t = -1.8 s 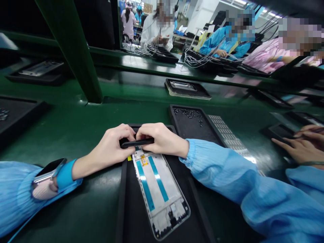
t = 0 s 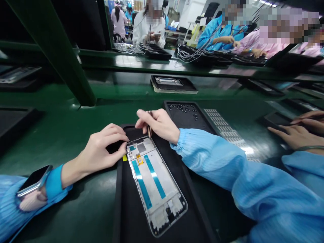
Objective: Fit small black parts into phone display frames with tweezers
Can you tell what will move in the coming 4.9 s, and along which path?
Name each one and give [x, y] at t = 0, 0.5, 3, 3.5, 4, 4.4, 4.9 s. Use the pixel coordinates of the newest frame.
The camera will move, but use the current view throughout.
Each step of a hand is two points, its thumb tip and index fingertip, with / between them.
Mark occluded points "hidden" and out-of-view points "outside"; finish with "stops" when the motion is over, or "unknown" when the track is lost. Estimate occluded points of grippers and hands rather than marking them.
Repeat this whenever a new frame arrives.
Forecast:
black tweezers: [149, 124] [144, 123] hidden [192, 82] [155, 168] [194, 103] [189, 105]
black foam tray: [158, 188] [158, 188] hidden [125, 87] [109, 81] stops
phone display frame with blue strips: [156, 186] [156, 186] hidden [124, 82] [140, 65] stops
black foam tray with pale base: [174, 84] [174, 84] [156, 80] [165, 69] [124, 169] [160, 186] [160, 186]
phone display frame with blue strips: [169, 81] [169, 81] [148, 76] [159, 57] [114, 172] [152, 194] [152, 194]
right hand: [133, 119]/[137, 132] [128, 137]/[135, 132] [155, 86]/[155, 81] [199, 78]/[183, 78] [162, 155]/[151, 155] [190, 106]/[187, 105] [183, 110]/[182, 109]

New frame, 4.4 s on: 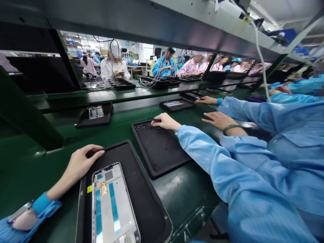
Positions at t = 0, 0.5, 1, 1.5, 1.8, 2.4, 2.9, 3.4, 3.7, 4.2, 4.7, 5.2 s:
black tweezers: [156, 121] [154, 123] [155, 119] [110, 147] [108, 160] [119, 162] [116, 170] [108, 180] [112, 162] [115, 152] [112, 154] [123, 146]
left hand: [104, 149]/[102, 149] [106, 150]/[104, 150] [106, 150]/[105, 149] [101, 169]/[103, 169] [103, 174]/[105, 179] [99, 183]/[109, 174] [98, 182]/[108, 174] [96, 184]/[109, 173] [99, 182]/[110, 175] [99, 182]/[109, 175] [108, 171]/[109, 173] [105, 180]/[110, 176]
right hand: [154, 123]/[152, 123] [151, 128]/[151, 127] [151, 123]/[150, 124] [97, 166]/[101, 166] [108, 172]/[109, 173] [114, 169]/[114, 172] [114, 173]/[114, 173] [114, 175]/[113, 175] [116, 169]/[116, 169] [114, 169]/[114, 171] [115, 169]/[115, 171] [105, 150]/[113, 156]

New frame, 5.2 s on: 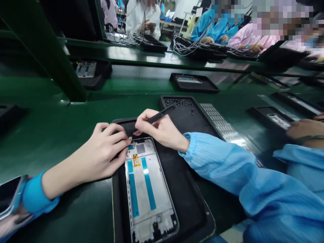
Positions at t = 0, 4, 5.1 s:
black tweezers: [156, 118] [192, 124] [182, 102]
black foam tray: [194, 83] [127, 158] [153, 185]
phone display frame with blue strips: [188, 80] [115, 164] [138, 195]
left hand: [128, 148]/[132, 145] [110, 112]/[108, 107] [124, 120]/[123, 119]
right hand: [136, 116]/[140, 126] [188, 124]/[184, 121] [175, 115]/[171, 113]

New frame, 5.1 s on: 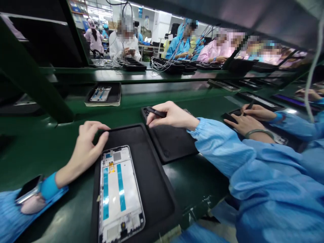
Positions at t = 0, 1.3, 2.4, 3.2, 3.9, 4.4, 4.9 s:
black tweezers: [156, 113] [122, 135] [118, 152] [119, 135] [118, 135] [126, 126] [121, 131]
left hand: [108, 134]/[109, 133] [108, 145]/[111, 143] [104, 157]/[107, 160] [107, 160]/[110, 161] [111, 154]/[109, 160] [108, 160]/[112, 163] [106, 157]/[108, 162]
right hand: [152, 123]/[150, 122] [117, 144]/[116, 145] [118, 156]/[118, 155] [118, 153]/[116, 154] [118, 153]/[117, 153] [112, 130]/[114, 143] [107, 145]/[116, 142]

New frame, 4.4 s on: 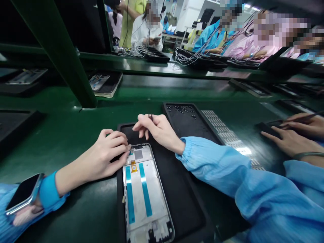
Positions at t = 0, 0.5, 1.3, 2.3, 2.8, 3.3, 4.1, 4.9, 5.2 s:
black tweezers: [150, 119] [145, 124] [144, 127] [141, 130] [142, 131] hidden [227, 134] [194, 121] [195, 120]
black foam tray: [159, 186] [159, 186] [159, 186] [159, 186] [159, 186] [138, 128] [139, 80] stops
phone display frame with blue strips: [147, 193] [147, 193] [147, 193] [147, 193] [147, 193] [130, 132] [136, 79] stops
black tray of small black parts: [189, 124] [189, 124] [189, 124] [189, 124] [189, 124] [189, 124] [189, 124] [194, 163] [194, 162]
left hand: [128, 151]/[130, 154] [126, 148]/[127, 153] [126, 147]/[126, 153] [126, 147]/[125, 153] [126, 149]/[126, 155] [137, 167]/[132, 167] [148, 111]/[149, 102] [170, 120]/[168, 121] [172, 120]/[168, 123]
right hand: [136, 122]/[135, 135] [130, 137]/[138, 134] [129, 138]/[134, 137] [128, 140]/[132, 140] [131, 140]/[134, 141] unknown

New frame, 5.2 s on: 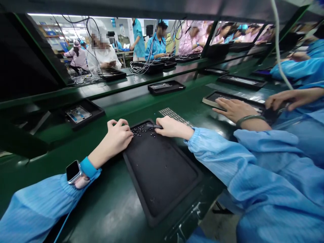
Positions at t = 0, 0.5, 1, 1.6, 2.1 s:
black tweezers: [154, 126] [155, 127] [152, 122] [148, 118] [147, 120]
left hand: [132, 135]/[131, 139] [128, 133]/[129, 135] [133, 131]/[132, 133] [127, 132]/[131, 131] [127, 131]/[132, 132]
right hand: [157, 129]/[159, 129] [157, 129]/[159, 129] [147, 125]/[152, 124] [138, 120]/[144, 124] [138, 120]/[145, 125]

